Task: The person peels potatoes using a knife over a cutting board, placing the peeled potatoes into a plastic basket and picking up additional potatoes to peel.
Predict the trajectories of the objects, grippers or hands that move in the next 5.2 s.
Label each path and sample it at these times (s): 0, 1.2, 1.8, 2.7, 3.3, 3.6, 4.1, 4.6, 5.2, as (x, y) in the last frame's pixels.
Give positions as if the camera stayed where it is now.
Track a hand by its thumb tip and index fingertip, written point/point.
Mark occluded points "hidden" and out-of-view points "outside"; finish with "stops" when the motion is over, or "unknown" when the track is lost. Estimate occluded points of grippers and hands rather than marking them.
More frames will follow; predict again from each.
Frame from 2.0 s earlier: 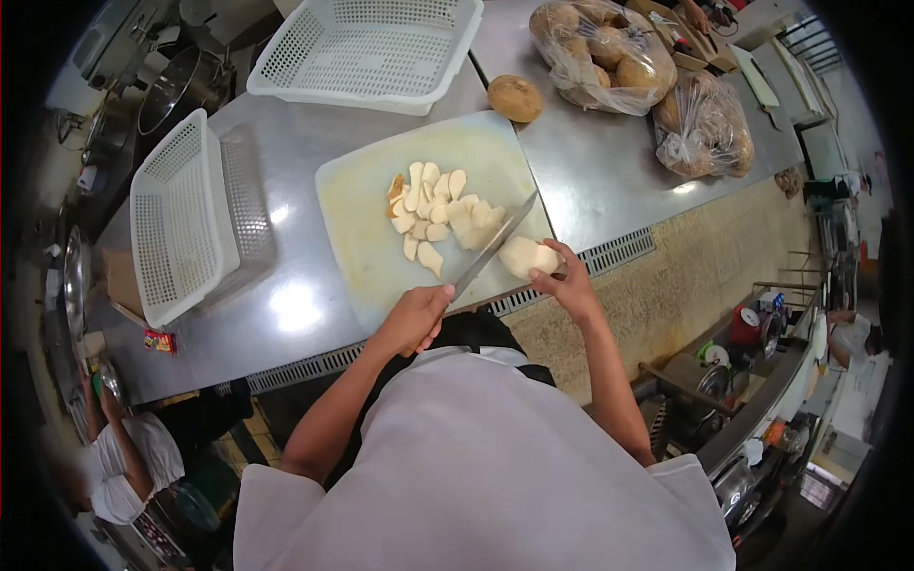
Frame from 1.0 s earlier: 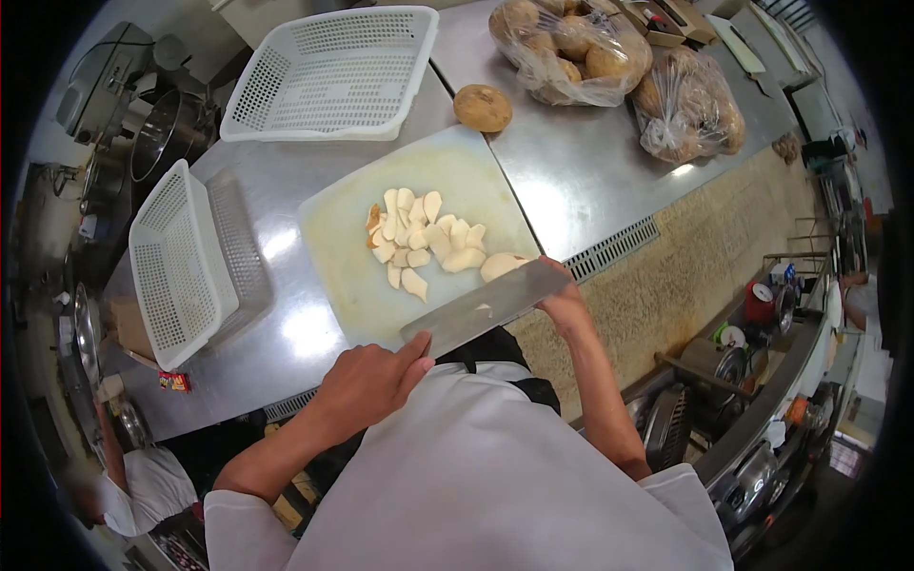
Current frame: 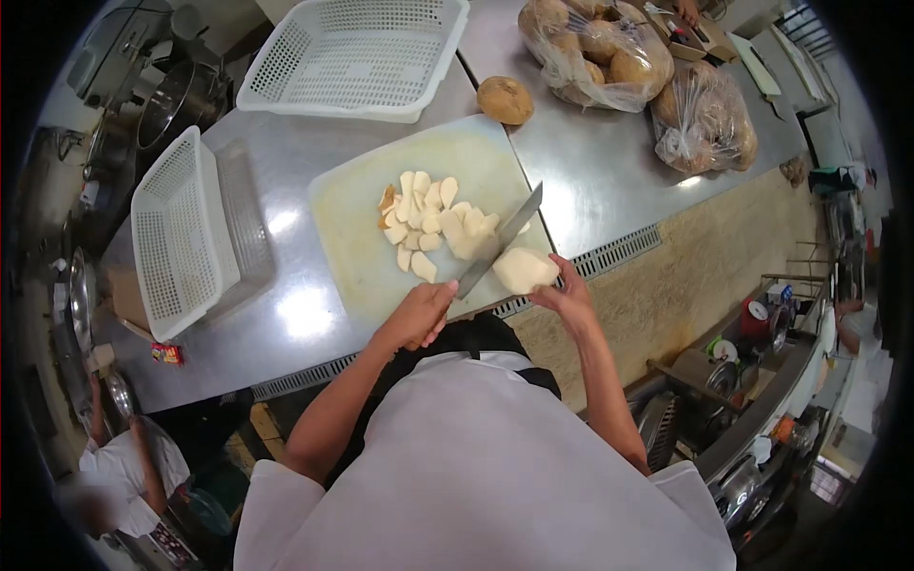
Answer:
steel cleaver knife: (497, 244) (506, 254) (492, 253) (469, 258) (511, 264) (518, 290) (473, 254) (306, 253) (328, 307)
peeled pale potato: (524, 270) (522, 285) (524, 282) (550, 267) (530, 282) (521, 254) (511, 275) (375, 58) (349, 113)
wide white plastic basket: (356, 56) (356, 56) (356, 56) (356, 56) (356, 56) (356, 56) (356, 56) (356, 56) (329, 74)
left hand: (455, 283)/(443, 313) (465, 292)/(451, 322) (452, 286)/(442, 320) (426, 299)/(415, 331) (437, 327)/(442, 297) (435, 338)/(439, 303) (396, 331)/(400, 301) (307, 328)/(325, 316) (315, 371)/(327, 362)
right hand: (535, 286)/(550, 256) (520, 303)/(543, 266) (519, 304)/(543, 261) (567, 286)/(574, 237) (550, 245)/(515, 241) (551, 248)/(524, 244) (530, 237)/(500, 237) (365, 75)/(390, 42) (348, 145)/(342, 141)

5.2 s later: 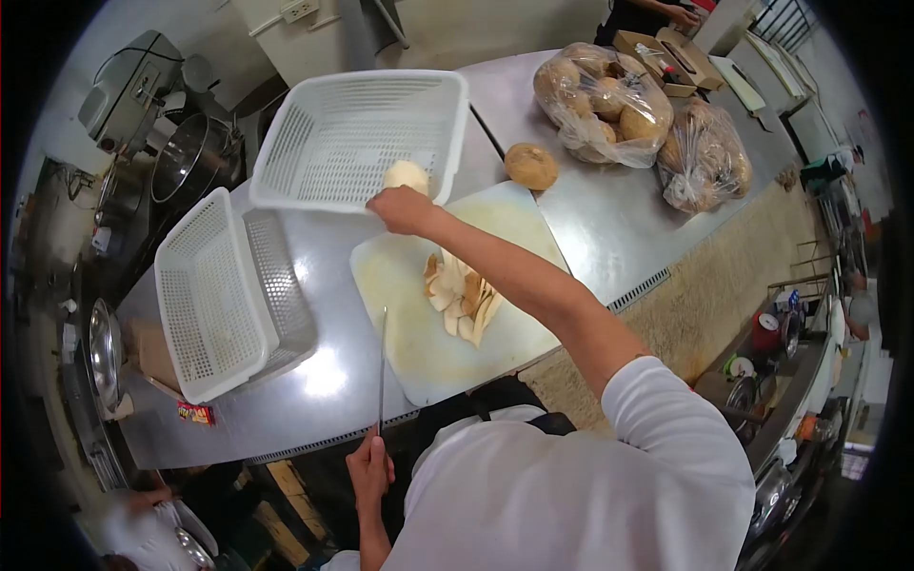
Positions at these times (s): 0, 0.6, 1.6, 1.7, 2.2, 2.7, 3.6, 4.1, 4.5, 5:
steel cleaver knife: (383, 374) (438, 369) (449, 309) (450, 307) (509, 351) (524, 296) (511, 293) (528, 295) (526, 292) (504, 294)
brown potato: (531, 166) (530, 165) (526, 275) (530, 279) (528, 305) (533, 312) (529, 315) (538, 321) (536, 316) (546, 314)
wide white plastic basket: (363, 143) (334, 176) stops
pile of potato peels: (460, 293) (460, 293) (419, 283) (420, 284) stops
left hand: (376, 435)/(383, 425) (424, 431)/(419, 409) (452, 375)/(451, 359) (457, 374)/(458, 359) (466, 411)/(458, 391) (495, 344)/(492, 339) (485, 347)/(481, 365) (505, 351)/(495, 340) (494, 345)/(486, 376) (479, 340)/(473, 382)
right hand: (390, 216)/(383, 212) (522, 146)/(539, 155) (513, 305)/(531, 245) (518, 309)/(540, 243) (523, 335)/(541, 288) (520, 341)/(547, 284) (523, 341)/(543, 288) (525, 344)/(545, 293) (529, 344)/(551, 288) (539, 331)/(557, 295)

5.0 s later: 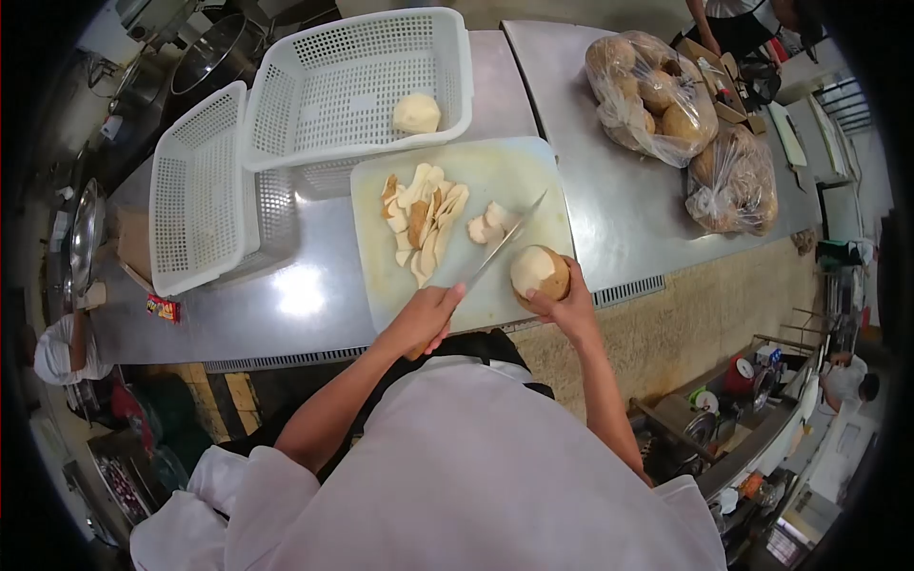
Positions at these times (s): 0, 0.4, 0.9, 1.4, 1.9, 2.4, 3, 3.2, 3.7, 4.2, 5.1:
steel cleaver knife: (503, 243) (515, 284) (514, 252) (509, 251) (521, 266) (535, 259) (535, 254) (514, 305) (531, 271) (532, 271) (497, 223)
left hand: (464, 284)/(447, 327) (466, 335)/(453, 325) (473, 293)/(453, 334) (471, 284)/(462, 320) (485, 306)/(477, 299) (484, 308)/(471, 335) (493, 300)/(479, 326) (456, 358)/(453, 348) (486, 314)/(476, 328) (482, 316)/(479, 325) (454, 284)/(453, 300)
right hand: (528, 292)/(555, 262) (522, 300)/(547, 261) (525, 302)/(554, 259) (541, 289)/(566, 263) (540, 299)/(560, 257) (547, 299)/(569, 254) (583, 256)/(566, 255) (583, 261)/(570, 260) (578, 257)/(568, 252) (578, 251)/(570, 252) (555, 256)/(564, 247)

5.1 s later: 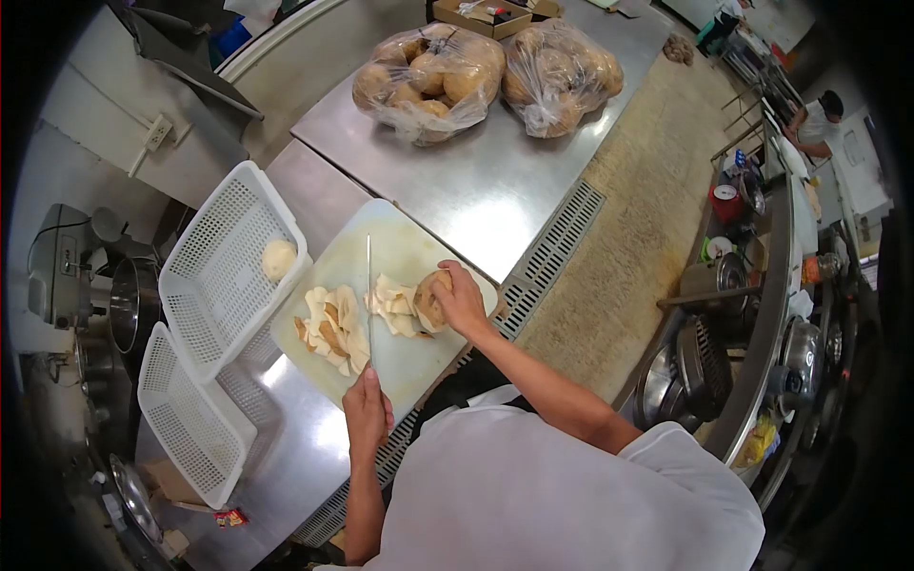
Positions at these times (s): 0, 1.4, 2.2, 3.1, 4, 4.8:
steel cleaver knife: (368, 300) (422, 312) (414, 330) (404, 336) (417, 323) (408, 315)
brown potato: (436, 298) (444, 304) (449, 315) (445, 316) (450, 326) (452, 315)
left hand: (369, 368)/(386, 377) (412, 377)/(415, 362) (405, 394)/(411, 388) (396, 393)/(414, 431) (411, 388)/(407, 377) (398, 354)/(410, 388)
right hand: (434, 283)/(442, 267) (448, 272)/(450, 272) (451, 281)/(451, 276) (453, 291)/(450, 284) (448, 350)/(442, 298) (452, 343)/(451, 288)

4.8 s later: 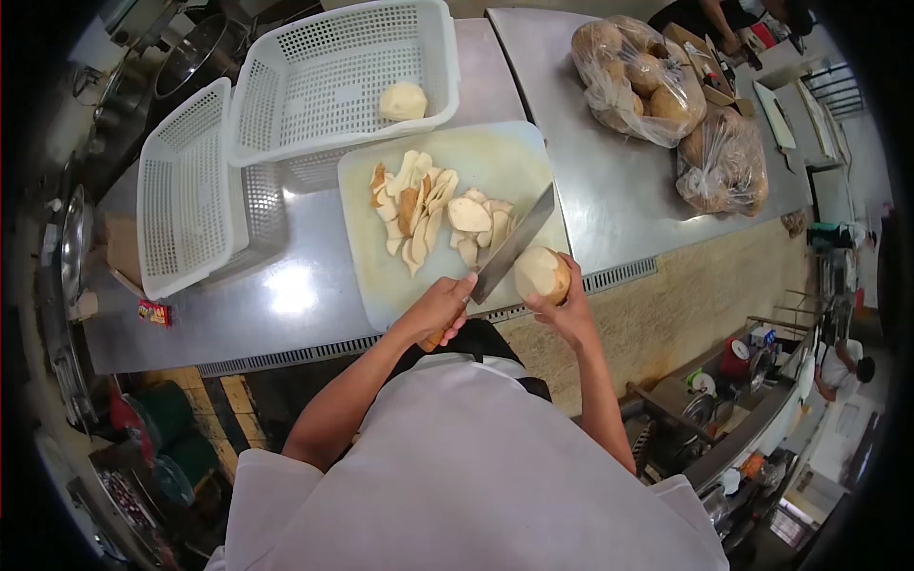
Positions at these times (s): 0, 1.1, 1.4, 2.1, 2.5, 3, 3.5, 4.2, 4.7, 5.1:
steel cleaver knife: (511, 247) (527, 251) (521, 238) (528, 255) (521, 255) (537, 253) (534, 275) (536, 241) (473, 230) (472, 242)
brown potato: (541, 276) (537, 275) (546, 277) (543, 273) (543, 273) (551, 278) (553, 280) (556, 278) (557, 263) (531, 260)
left hand: (475, 273)/(460, 311) (476, 296)/(459, 330) (487, 270)/(474, 309) (493, 297)/(487, 290) (486, 289)/(471, 325) (491, 302)/(481, 329) (489, 315)/(485, 311) (503, 276)/(493, 310) (442, 274)/(438, 310) (441, 293)/(434, 328)
right hand: (525, 299)/(555, 253) (532, 296)/(555, 254) (539, 301)/(560, 257) (540, 298)/(560, 255) (546, 299)/(565, 255) (561, 297)/(575, 253) (565, 298)/(576, 258) (577, 296)/(579, 252) (538, 270)/(587, 249) (515, 280)/(553, 231)

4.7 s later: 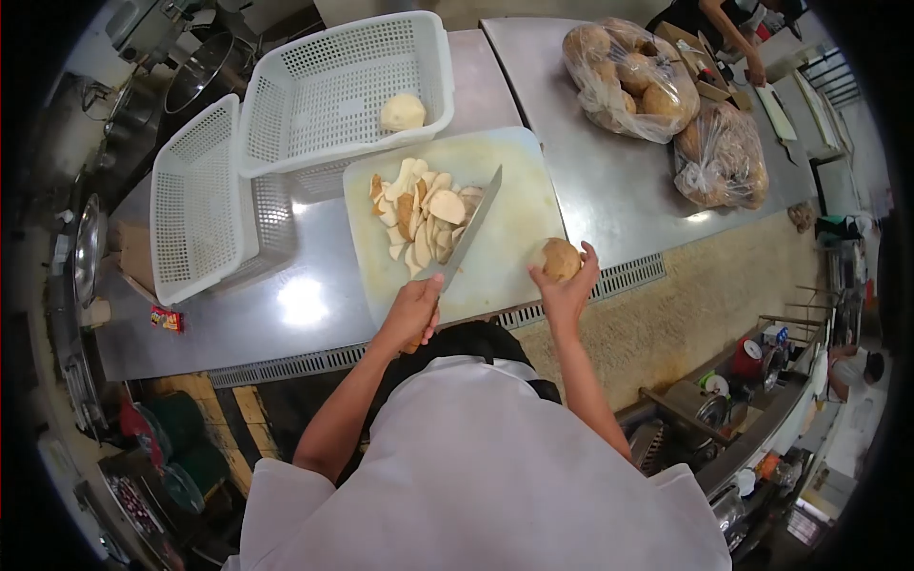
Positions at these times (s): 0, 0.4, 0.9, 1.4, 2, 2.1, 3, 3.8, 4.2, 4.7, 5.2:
steel cleaver knife: (470, 231) (468, 242) (498, 301) (496, 272) (505, 257) (493, 283) (500, 287) (514, 267) (526, 268) (526, 239) (525, 265)
brown potato: (554, 261) (528, 259) (522, 265) (521, 275) (521, 280) (522, 280) (524, 288) (528, 292) (532, 289) (514, 298) (520, 299)
left hand: (441, 273)/(438, 309) (439, 292)/(435, 327) (454, 355)/(451, 336) (458, 316)/(454, 317) (460, 300)/(454, 326) (446, 328)/(440, 342) (446, 331)/(446, 334) (466, 316)/(457, 339) (484, 316)/(483, 305) (484, 286)/(481, 302) (480, 314)/(476, 313)
right hand: (535, 269)/(584, 246) (513, 279)/(548, 230) (513, 291)/(528, 250) (515, 300)/(536, 246) (520, 310)/(532, 252) (522, 311)/(534, 252) (530, 318)/(540, 261) (522, 310)/(545, 263) (519, 302)/(547, 268) (507, 313)/(533, 273) (508, 306)/(532, 277)

